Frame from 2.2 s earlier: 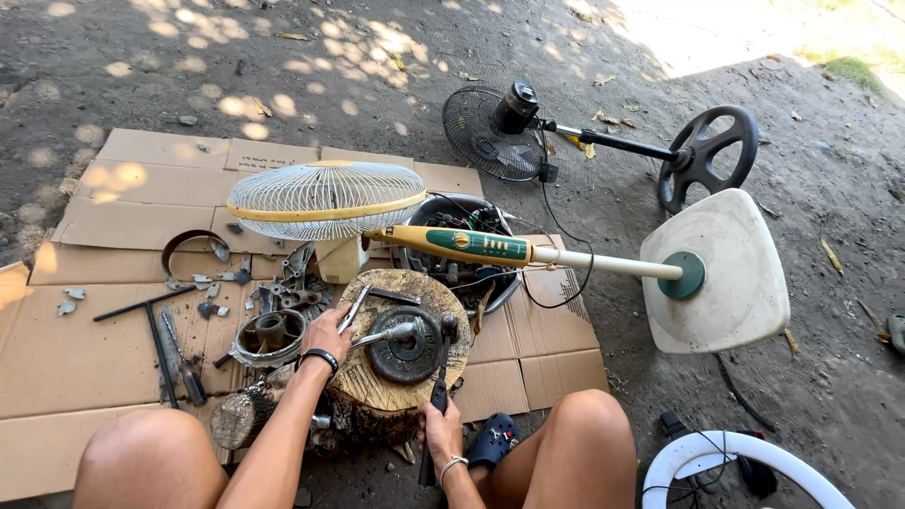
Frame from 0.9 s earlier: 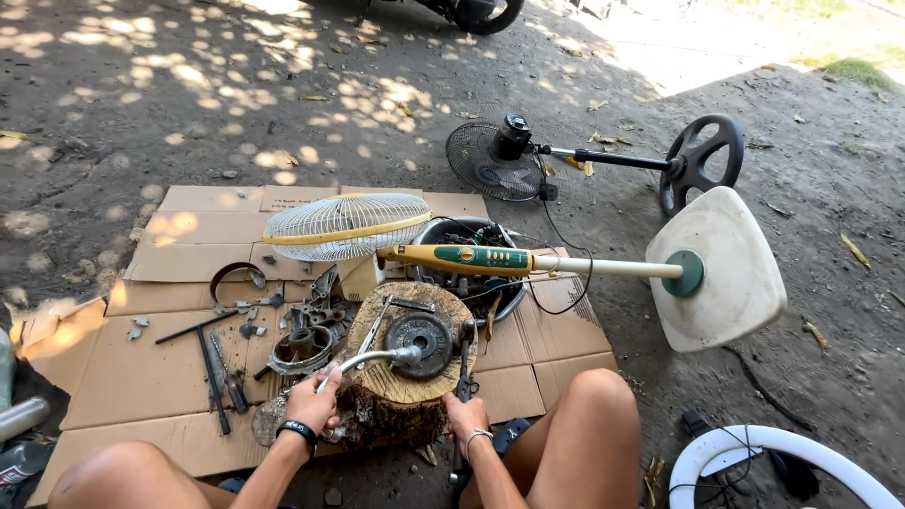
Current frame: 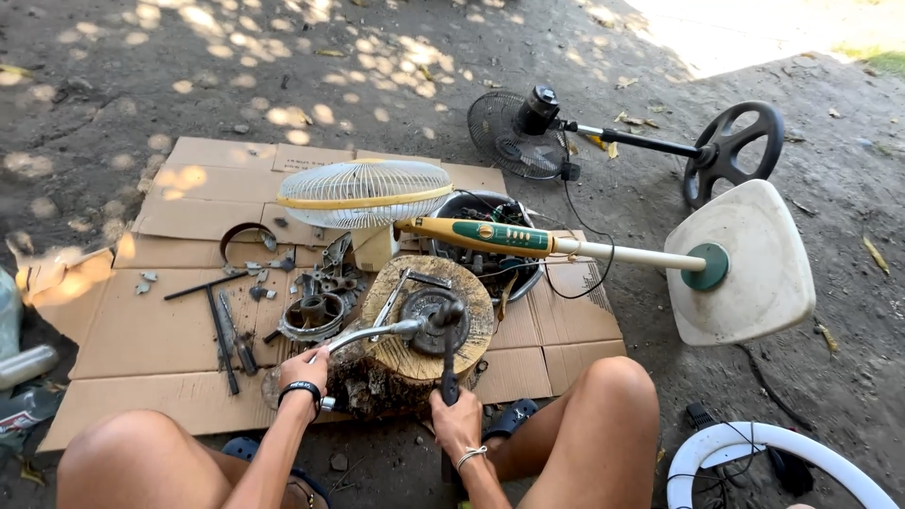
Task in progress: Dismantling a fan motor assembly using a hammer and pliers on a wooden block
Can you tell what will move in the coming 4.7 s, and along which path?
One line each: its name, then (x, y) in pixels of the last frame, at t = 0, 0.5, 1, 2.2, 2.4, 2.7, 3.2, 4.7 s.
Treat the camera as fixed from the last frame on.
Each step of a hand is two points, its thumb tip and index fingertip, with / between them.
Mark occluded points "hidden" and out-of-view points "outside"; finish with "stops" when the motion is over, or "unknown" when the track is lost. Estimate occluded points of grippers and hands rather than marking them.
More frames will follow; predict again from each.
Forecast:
curved chrome metal pipe: (346, 339) (344, 343) (342, 353) (339, 355) (337, 359) (342, 355) (338, 358) (343, 351)
left hand: (321, 351)/(323, 356) (317, 352)/(314, 358) (319, 362)/(319, 371) (315, 364)/(318, 379) (315, 368)/(318, 384) (319, 363)/(323, 382) (317, 368)/(318, 388) (307, 359)/(308, 380)
right hand: (437, 398)/(440, 405) (442, 405)/(442, 418) (439, 380)/(443, 395) (441, 379)/(443, 389) (440, 387)/(439, 396) (443, 407)/(443, 417) (442, 412)/(443, 421) (436, 407)/(435, 414)

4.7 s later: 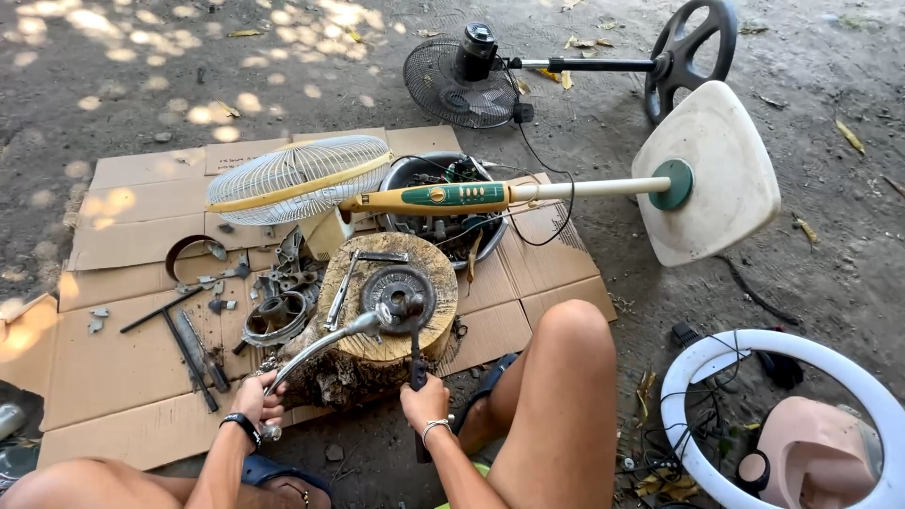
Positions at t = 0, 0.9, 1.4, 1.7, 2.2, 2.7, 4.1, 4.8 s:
ball-peen hammer with black handle: (417, 368) (417, 370) (417, 369) (418, 371) (422, 372) (425, 376) (416, 370) (420, 346)
curved chrome metal pipe: (307, 352) (317, 338) (318, 331) (330, 314) (342, 324) (341, 328) (311, 339) (305, 343)
left hand: (271, 369)/(276, 389) (296, 342)/(299, 368) (297, 337)/(299, 361) (308, 323)/(313, 352) (332, 331)/(339, 356) (326, 335)/(336, 366) (315, 340)/(311, 356) (313, 342)/(301, 362)
right hand: (409, 388)/(409, 395) (411, 391)/(410, 398) (409, 389)/(410, 398) (407, 386)/(410, 395) (409, 388)/(410, 397) (412, 393)/(415, 405) (408, 390)/(414, 408) (402, 359)/(407, 382)

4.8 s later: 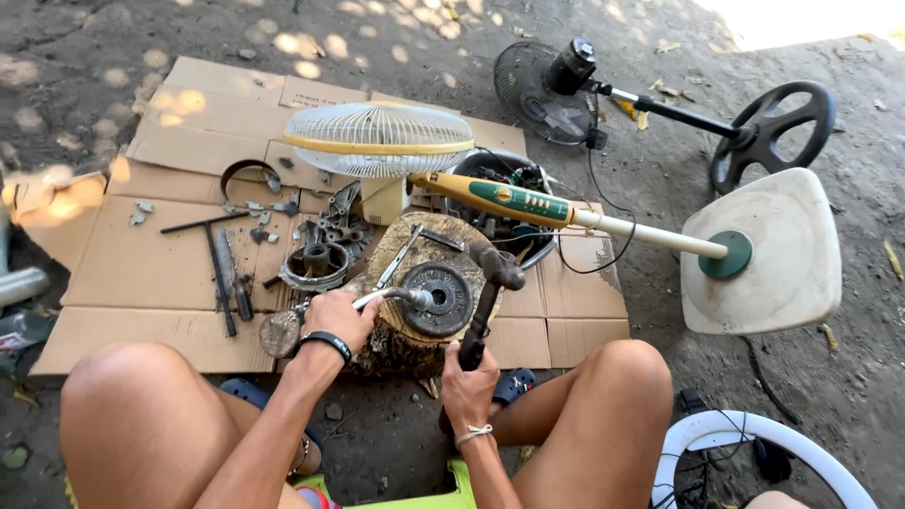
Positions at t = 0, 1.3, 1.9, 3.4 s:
ball-peen hammer with black handle: (475, 336) (460, 369) (460, 369) (453, 375)
curved chrome metal pipe: (365, 300) (375, 301) (390, 293) hidden
left hand: (374, 301)/(355, 317) (359, 301)/(350, 328) (371, 276)/(403, 299) (374, 425)/(374, 437)
right hand: (454, 344)/(453, 367) (444, 370)/(445, 377) (442, 372)/(442, 379) (434, 377)/(435, 386)

